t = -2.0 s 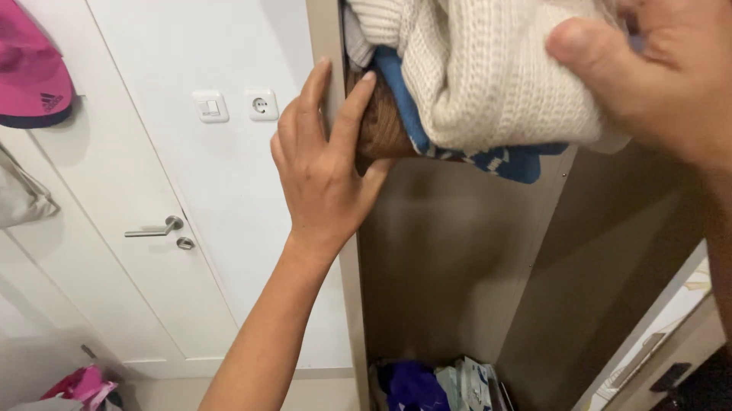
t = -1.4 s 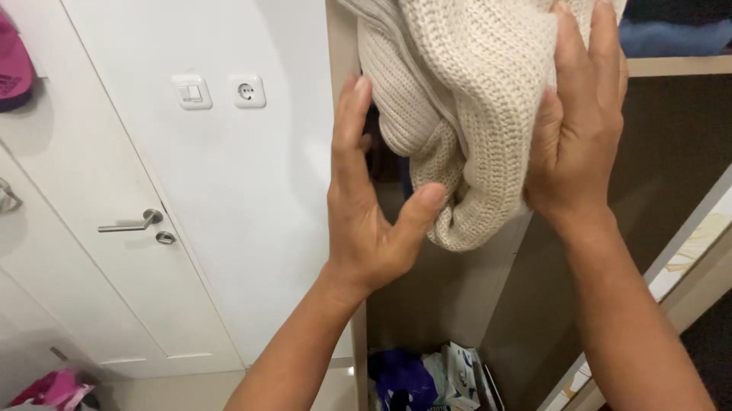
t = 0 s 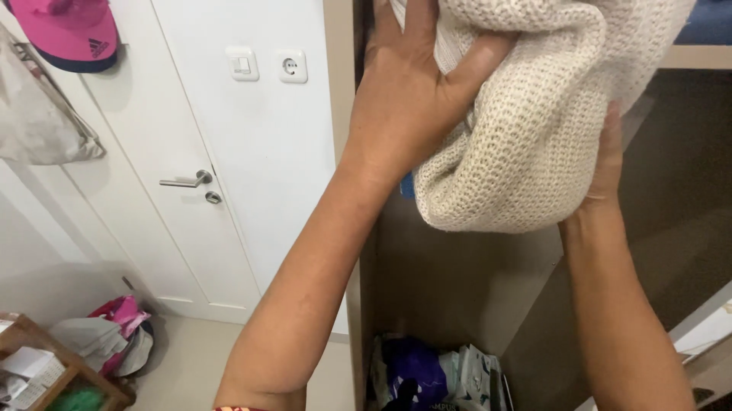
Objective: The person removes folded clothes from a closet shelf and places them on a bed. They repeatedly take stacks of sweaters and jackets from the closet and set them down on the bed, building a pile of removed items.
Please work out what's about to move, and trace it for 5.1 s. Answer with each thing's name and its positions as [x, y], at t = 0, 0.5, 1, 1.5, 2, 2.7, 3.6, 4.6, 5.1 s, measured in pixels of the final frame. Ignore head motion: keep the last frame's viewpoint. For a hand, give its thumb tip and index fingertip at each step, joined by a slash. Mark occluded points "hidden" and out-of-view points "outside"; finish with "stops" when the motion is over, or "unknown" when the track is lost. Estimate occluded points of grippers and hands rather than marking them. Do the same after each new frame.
stack of cream, blue and brown sweaters: [538, 103] [513, 103] [481, 156] [317, 227] [83, 320] outside hidden hidden hidden
left hand: [509, 48]/outside [460, 43]/outside [431, 131]/[381, 62] [208, 249]/[222, 207] outside outside unknown
right hand: [608, 105]/[547, 77] [571, 110]/[527, 87] [556, 186]/[515, 137] [347, 270]/[327, 217] [138, 321]/[134, 306] outside outside unknown

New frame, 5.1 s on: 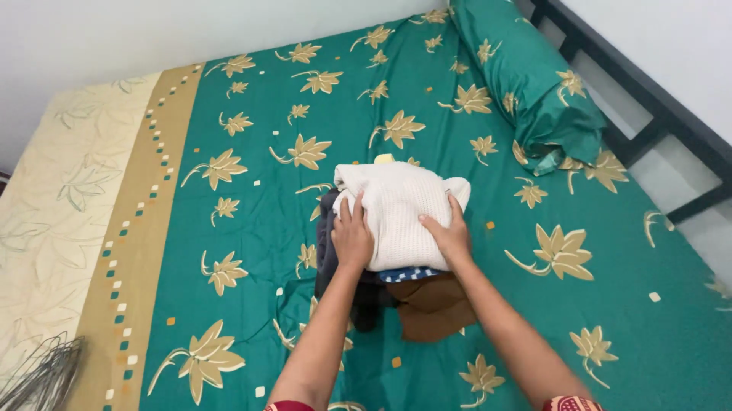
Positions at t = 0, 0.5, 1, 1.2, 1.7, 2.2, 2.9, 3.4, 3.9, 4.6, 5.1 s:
stack of cream, blue and brown sweaters: [403, 226] [409, 209] [393, 221] [381, 232] [373, 262] [341, 310] [341, 310] hidden hidden hidden hidden
left hand: [367, 216]/[361, 193] [352, 226]/[349, 199] [355, 240]/[348, 213] [356, 263]/[347, 228] [337, 303]/[319, 266] [277, 397]/[263, 365] outside/[257, 405] outside outside outside outside
right hand: [420, 217]/[449, 192] [395, 223]/[403, 193] [399, 215]/[404, 191] [397, 218]/[403, 192] [385, 242]/[402, 207] [346, 286]/[357, 245] [298, 406]/[287, 366] unknown

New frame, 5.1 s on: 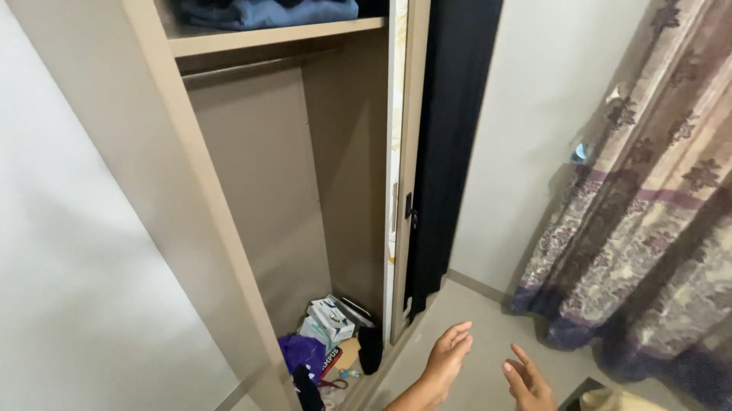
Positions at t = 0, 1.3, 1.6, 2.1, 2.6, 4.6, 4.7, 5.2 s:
left hand: [470, 338]/[469, 323] [334, 122]/[323, 95] [320, 85]/[306, 51] [275, 11]/outside outside outside outside outside
right hand: [506, 365]/[516, 346] [349, 134]/[346, 106] [324, 97]/[321, 65] [273, 10]/outside outside outside outside outside

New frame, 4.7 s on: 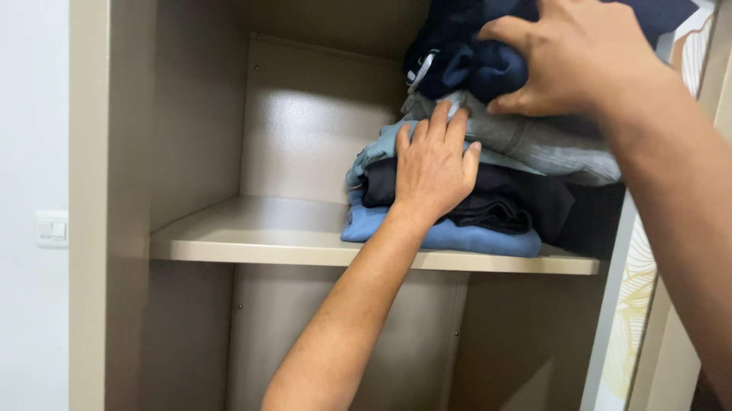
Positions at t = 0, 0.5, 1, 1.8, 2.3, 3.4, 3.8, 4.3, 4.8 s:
stack of folded navy jackets: [538, 51] [554, 60] [582, 57] [574, 99] [512, 142] [539, 184] [566, 196] [687, 247] outside
left hand: [479, 148]/[463, 109] [478, 148]/[463, 105] [469, 152]/[453, 118] [578, 48]/[505, 2] [438, 76]/[376, 51] [462, 124]/[446, 108] [496, 173]/[467, 122] [624, 218]/[573, 137] outside
right hand: [497, 112]/[489, 32] [480, 77]/[471, 38] [544, 86]/[554, 91] [677, 50]/[669, 50] [582, 91]/[591, 124] [644, 141]/[604, 121] [662, 170]/[623, 142] outside outside

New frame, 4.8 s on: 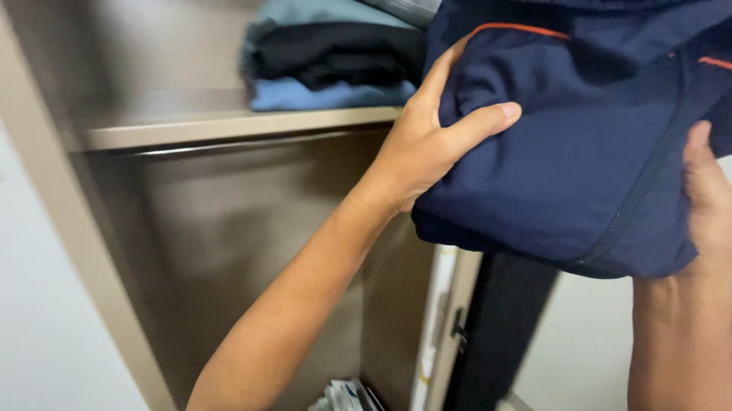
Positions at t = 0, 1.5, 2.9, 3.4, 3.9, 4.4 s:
stack of folded navy jackets: [572, 131] outside hidden hidden hidden hidden
left hand: [512, 114]/[488, 34] outside unknown
right hand: [704, 125]/[653, 91] outside unknown

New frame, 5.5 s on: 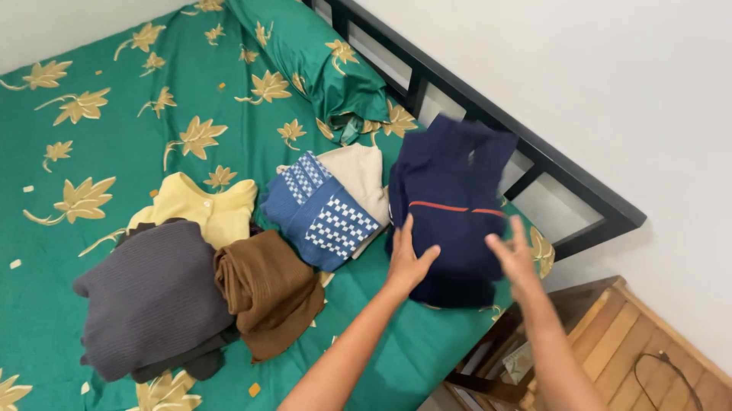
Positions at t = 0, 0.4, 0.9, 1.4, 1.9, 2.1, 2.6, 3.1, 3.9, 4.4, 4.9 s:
left hand: [439, 249]/[412, 215] [425, 245]/[415, 231] [380, 259]/[374, 247] [266, 336]/[263, 316] outside outside outside outside unknown
right hand: [488, 237]/[511, 217] [449, 250]/[464, 222] [404, 250]/[417, 221] [297, 316]/[298, 280] outside outside outside outside unknown

